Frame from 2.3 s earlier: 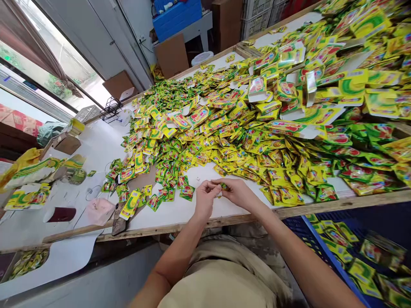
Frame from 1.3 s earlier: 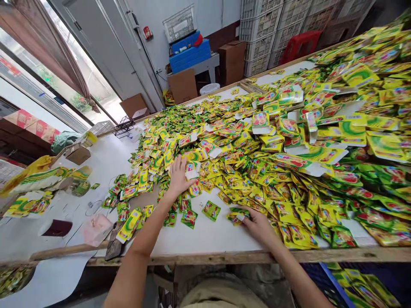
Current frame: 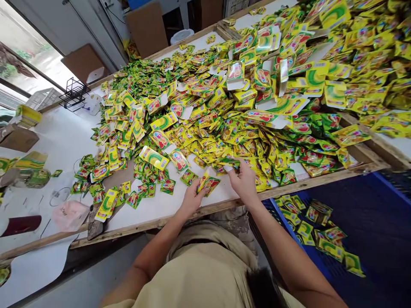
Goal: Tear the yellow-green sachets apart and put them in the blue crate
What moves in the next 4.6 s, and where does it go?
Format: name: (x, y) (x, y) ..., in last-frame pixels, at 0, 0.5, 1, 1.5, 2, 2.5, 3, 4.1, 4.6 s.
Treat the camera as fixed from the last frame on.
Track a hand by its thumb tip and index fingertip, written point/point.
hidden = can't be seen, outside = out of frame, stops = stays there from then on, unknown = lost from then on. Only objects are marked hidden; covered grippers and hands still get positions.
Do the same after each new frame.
bunch of yellow-green sachets: (229, 163) (214, 169) (211, 172) (210, 175) (208, 176) hidden hidden hidden hidden
small yellow-green carton: (207, 184) (206, 184) (208, 188) (208, 190) (208, 190) (203, 192) stops
right hand: (225, 167)/(225, 161) (222, 174)/(216, 171) (214, 176)/(209, 173) (213, 174)/(214, 177) (210, 175)/(206, 171) (212, 175)/(202, 177) (210, 183)/(202, 184) (211, 183)/(202, 185) (214, 177)/(209, 171)

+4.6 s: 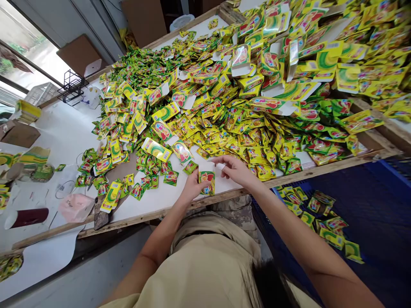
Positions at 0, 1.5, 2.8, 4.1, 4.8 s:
bunch of yellow sachets: hidden hidden hidden (217, 163) (203, 174)
left hand: (214, 183)/(209, 171) (204, 173)/(203, 173) (205, 180)/(206, 178) (193, 170)/(188, 166) (199, 171)/(197, 171)
right hand: (218, 166)/(213, 161) (207, 172)/(207, 172) (209, 178)/(207, 175) (220, 160)/(224, 162) (216, 180)/(210, 186)

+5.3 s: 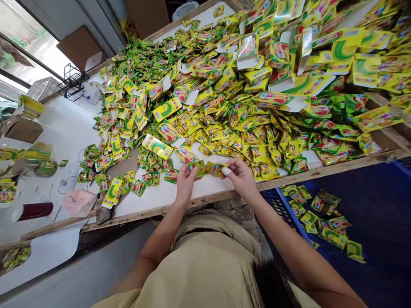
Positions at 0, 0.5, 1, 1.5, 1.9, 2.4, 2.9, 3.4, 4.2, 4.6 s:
small yellow-green carton: (186, 156) (186, 156) (186, 156) (186, 156) (186, 156) (186, 156) (186, 156) (189, 164) (211, 169) (214, 174)
bunch of yellow sachets: (215, 169) (212, 175) (211, 172) (212, 165) (207, 170) (206, 174) (206, 174) (219, 174) (228, 160) (221, 159)
left hand: (198, 168)/(196, 166) (208, 177)/(202, 170) (209, 177)/(202, 168) (207, 172)/(201, 166) (210, 177)/(201, 169) (212, 179)/(204, 171) (211, 179)/(202, 173) (192, 170)/(199, 155) (214, 176)/(207, 165) (215, 179)/(208, 166)
right hand: (221, 170)/(223, 169) (217, 172)/(220, 171) (215, 173)/(221, 171) (219, 169)/(224, 168) (215, 173)/(221, 169) (209, 177)/(217, 177) (210, 178)/(216, 174) (213, 177)/(214, 171) (225, 163)/(224, 158) (224, 164)/(223, 159)

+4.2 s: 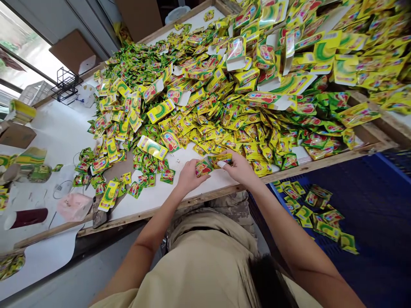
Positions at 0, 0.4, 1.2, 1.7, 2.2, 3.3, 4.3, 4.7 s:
small yellow-green carton: (204, 168) (205, 170) (206, 174) (206, 179) (207, 179) (205, 175) (203, 181) (203, 182)
bunch of yellow sachets: (222, 159) (215, 158) (206, 162) (208, 166) hidden hidden hidden hidden
left hand: (209, 175)/(202, 165) (210, 178)/(203, 166) (214, 178)/(206, 170) (215, 180)/(213, 175) (217, 181)/(213, 174) (214, 177)/(211, 171) (197, 169)/(197, 169) (199, 170)/(197, 169)
right hand: (219, 162)/(218, 157) (218, 162)/(218, 158) (213, 163)/(208, 165) (211, 169)/(211, 174) (209, 172)/(208, 176) (207, 164)/(210, 165) (204, 169)/(204, 170) (202, 170)/(202, 168)

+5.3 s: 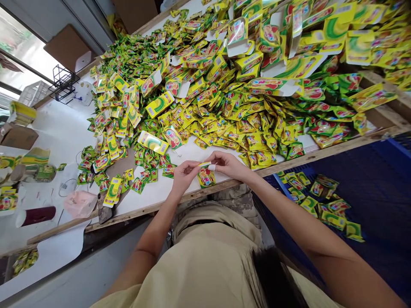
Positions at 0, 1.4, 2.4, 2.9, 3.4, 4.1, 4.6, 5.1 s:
small yellow-green carton: (172, 138) (172, 138) (172, 138) (172, 138) (172, 138) (172, 138) (174, 135) (210, 164)
bunch of yellow sachets: hidden hidden (198, 168) (202, 166) (203, 170) (206, 169) (217, 166) (235, 145)
left hand: (201, 168)/(200, 166) (198, 170)/(190, 161) (197, 165)/(196, 162) (198, 163)/(197, 158) (204, 171)/(203, 162) (208, 174)/(202, 157) (183, 137)/(185, 132) (208, 161)/(209, 159)
right hand: (208, 168)/(207, 164) (212, 143)/(208, 145) (212, 176)/(204, 180) (211, 160)/(210, 158) (210, 169)/(206, 160) (213, 174)/(203, 163) (219, 169)/(218, 163) (231, 150)/(238, 139)

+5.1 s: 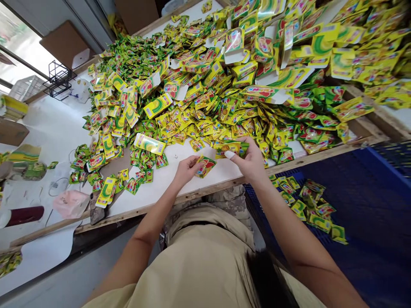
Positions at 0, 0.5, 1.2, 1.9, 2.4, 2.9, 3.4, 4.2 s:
small yellow-green carton: (205, 166) (207, 174) stops
bunch of yellow sachets: (230, 149) (218, 162) (207, 154) (209, 160) (208, 157) (208, 162) hidden hidden
left hand: (203, 163)/(205, 162) (205, 169)/(207, 167) (206, 169)/(206, 164) (210, 171)/(209, 164) (212, 170)/(211, 164) (212, 171)/(211, 166) (213, 170)/(210, 167) (212, 174)/(210, 166)
right hand: (226, 153)/(233, 143) (220, 166)/(218, 158) (212, 158)/(211, 157) (217, 156)/(213, 158) (217, 155)/(214, 158) (217, 163)/(213, 169) (218, 162)/(211, 160) (216, 167)/(209, 166)

